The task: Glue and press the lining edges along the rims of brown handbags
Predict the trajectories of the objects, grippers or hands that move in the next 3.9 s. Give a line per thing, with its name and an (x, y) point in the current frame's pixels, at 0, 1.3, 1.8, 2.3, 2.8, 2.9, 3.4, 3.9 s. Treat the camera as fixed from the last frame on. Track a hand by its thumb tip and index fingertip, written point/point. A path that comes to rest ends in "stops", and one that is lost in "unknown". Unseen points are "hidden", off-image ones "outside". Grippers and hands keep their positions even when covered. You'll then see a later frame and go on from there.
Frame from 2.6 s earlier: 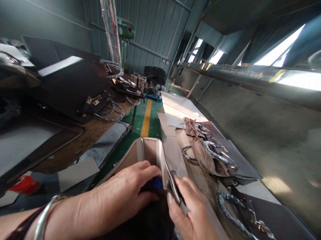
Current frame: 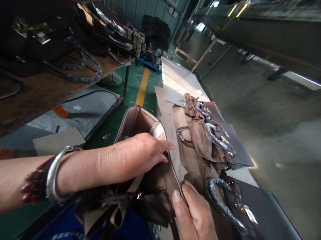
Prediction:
brown handbag with fabric lining: (138, 180) (140, 184) (142, 180) (135, 184) (137, 179) (137, 181) (138, 177) (146, 176)
left hand: (165, 155)/(173, 150) (135, 168)/(135, 182) (138, 173)/(137, 177) (144, 159)/(142, 169) (159, 149)/(152, 153) (161, 145)/(155, 148) (168, 144)/(161, 144) (171, 144)/(165, 143)
right hand: (176, 194)/(169, 190) (171, 184)/(173, 196) (174, 182)/(176, 199) (172, 185)/(175, 201) (174, 186)/(176, 204) (174, 185)/(177, 204) (174, 184)/(178, 202) (183, 179)/(178, 176)

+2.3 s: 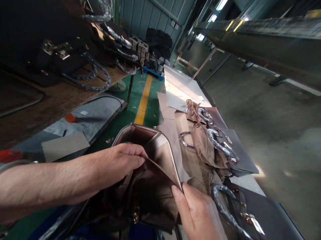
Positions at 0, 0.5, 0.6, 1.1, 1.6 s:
brown handbag with fabric lining: (140, 187) (143, 182) (142, 183) (143, 180) (150, 179)
left hand: (149, 162)/(147, 171) (163, 153)/(157, 157) (165, 149)/(160, 152) (172, 148)/(164, 148) (174, 149)/(168, 148)
right hand: (175, 188)/(178, 205) (177, 190)/(180, 208) (177, 189)/(180, 208) (177, 188)/(181, 206) (186, 184)/(181, 181)

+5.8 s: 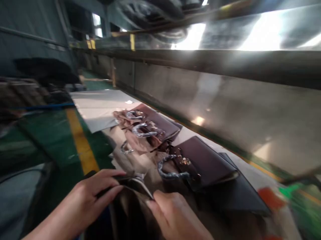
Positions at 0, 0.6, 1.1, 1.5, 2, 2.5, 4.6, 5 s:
brown handbag with fabric lining: (125, 210) outside outside outside outside outside outside outside
right hand: (150, 207)/(151, 216) (135, 216)/(150, 230) (134, 222)/(152, 233) outside/(136, 234) (116, 209)/(124, 216) (107, 209)/(112, 218) unknown

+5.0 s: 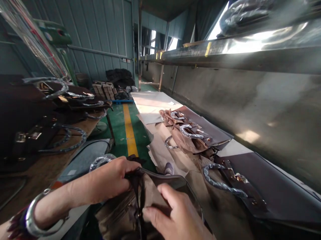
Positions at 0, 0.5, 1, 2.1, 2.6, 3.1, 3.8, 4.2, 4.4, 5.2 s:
brown handbag with fabric lining: (143, 207) (146, 199) (146, 204) (140, 214) (138, 211) (139, 214) (138, 210) (143, 217) (142, 220) (139, 213)
left hand: (126, 183)/(138, 188) (124, 180)/(138, 183) (130, 185)/(140, 187) (137, 184)/(138, 190) (135, 182)/(131, 192) (132, 185)/(129, 195) (112, 193)/(126, 178) (135, 186)/(141, 188) (136, 188)/(137, 193) (132, 184)/(137, 184)

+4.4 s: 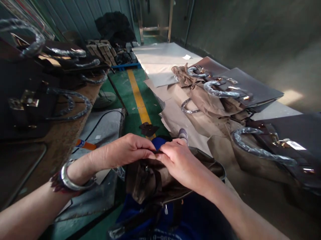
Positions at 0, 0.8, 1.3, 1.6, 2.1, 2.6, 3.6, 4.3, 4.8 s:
brown handbag with fabric lining: (163, 183) (159, 176) (154, 177) (153, 177) (153, 180) (151, 180) (152, 178) (156, 179) (159, 181)
left hand: (153, 155)/(155, 159) (148, 150)/(153, 150) (148, 151)/(153, 152) (149, 152)/(153, 152) (150, 152)/(155, 154) (146, 156)/(153, 157) (150, 154)/(158, 155) (151, 154)/(156, 157) (152, 157)/(155, 165)
right hand: (157, 154)/(162, 163) (167, 155)/(173, 162) (157, 168)/(165, 176) (160, 157)/(168, 160) (156, 167)/(161, 176) (155, 171)/(165, 178) (164, 155)/(176, 166) (166, 153)/(175, 166) (167, 156)/(175, 154)

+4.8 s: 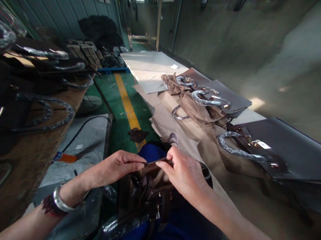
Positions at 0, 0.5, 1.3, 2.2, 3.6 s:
brown handbag with fabric lining: (153, 190) (158, 193) (159, 182) (158, 185) (159, 193)
left hand: (145, 166)/(149, 174) (147, 165)/(150, 166) (152, 159)/(157, 158) (158, 162)/(157, 164) (161, 163)/(162, 170)
right hand: (160, 163)/(167, 161) (159, 161)/(161, 165) (174, 164)/(178, 169) (171, 157)/(175, 161) (170, 172)/(169, 169)

